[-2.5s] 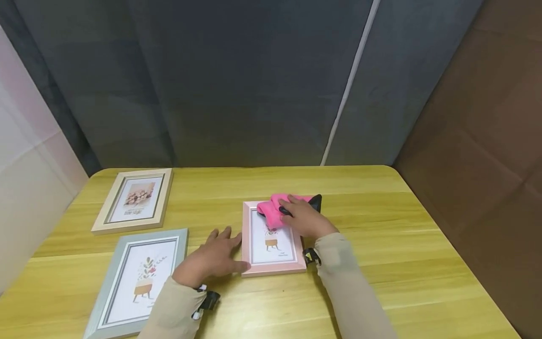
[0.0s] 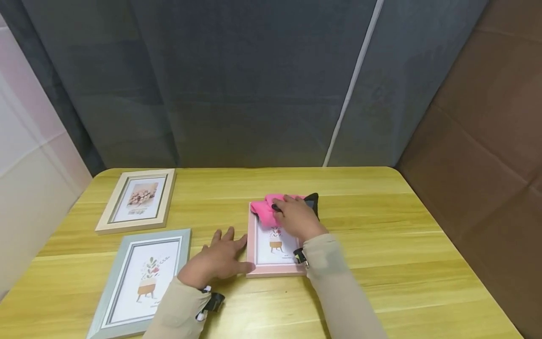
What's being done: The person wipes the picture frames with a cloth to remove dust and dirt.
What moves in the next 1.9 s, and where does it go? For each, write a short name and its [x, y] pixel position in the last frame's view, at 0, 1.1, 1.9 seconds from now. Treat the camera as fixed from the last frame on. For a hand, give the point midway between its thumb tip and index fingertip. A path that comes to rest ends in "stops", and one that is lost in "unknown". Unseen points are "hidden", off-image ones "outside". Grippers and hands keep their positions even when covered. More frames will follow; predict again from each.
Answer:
pink and black cloth: [280, 208] [258, 216] [263, 212]
right hand: [260, 206] [240, 216] [244, 211]

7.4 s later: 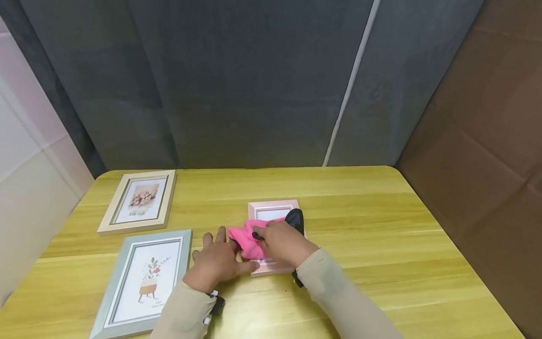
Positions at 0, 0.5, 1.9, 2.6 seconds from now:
pink and black cloth: [263, 235] [262, 227] [264, 240] [261, 216]
right hand: [244, 233] [244, 226] [245, 241] [247, 212]

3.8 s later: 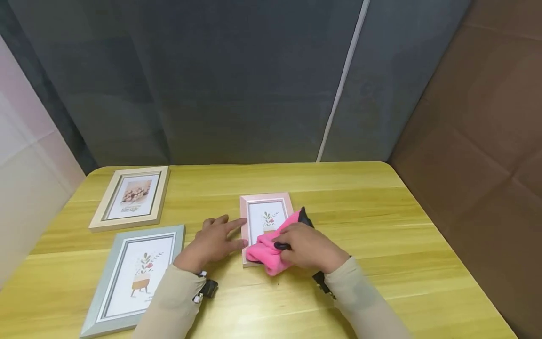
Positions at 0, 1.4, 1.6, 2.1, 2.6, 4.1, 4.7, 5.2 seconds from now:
pink and black cloth: [279, 245] [260, 255] [270, 249] [273, 250] [278, 247] [256, 261] [288, 242] [258, 256]
right hand: [269, 252] [244, 256] [258, 253] [256, 253] [268, 253] [242, 262] [281, 247] [245, 258]

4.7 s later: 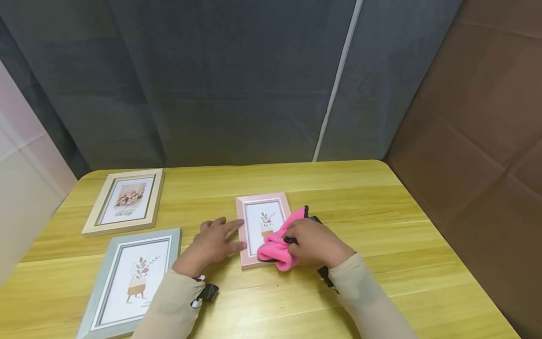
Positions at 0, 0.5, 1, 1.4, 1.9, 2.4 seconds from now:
pink and black cloth: [286, 243] [256, 258] [282, 251] [344, 227] stops
pink picture frame: [267, 230] [267, 230] [267, 230] [267, 230] [268, 229] [281, 196]
left hand: [233, 232] [234, 231] [234, 231] [232, 231] [234, 239] [252, 210]
right hand: [280, 248] [244, 260] [278, 254] [328, 223] stops

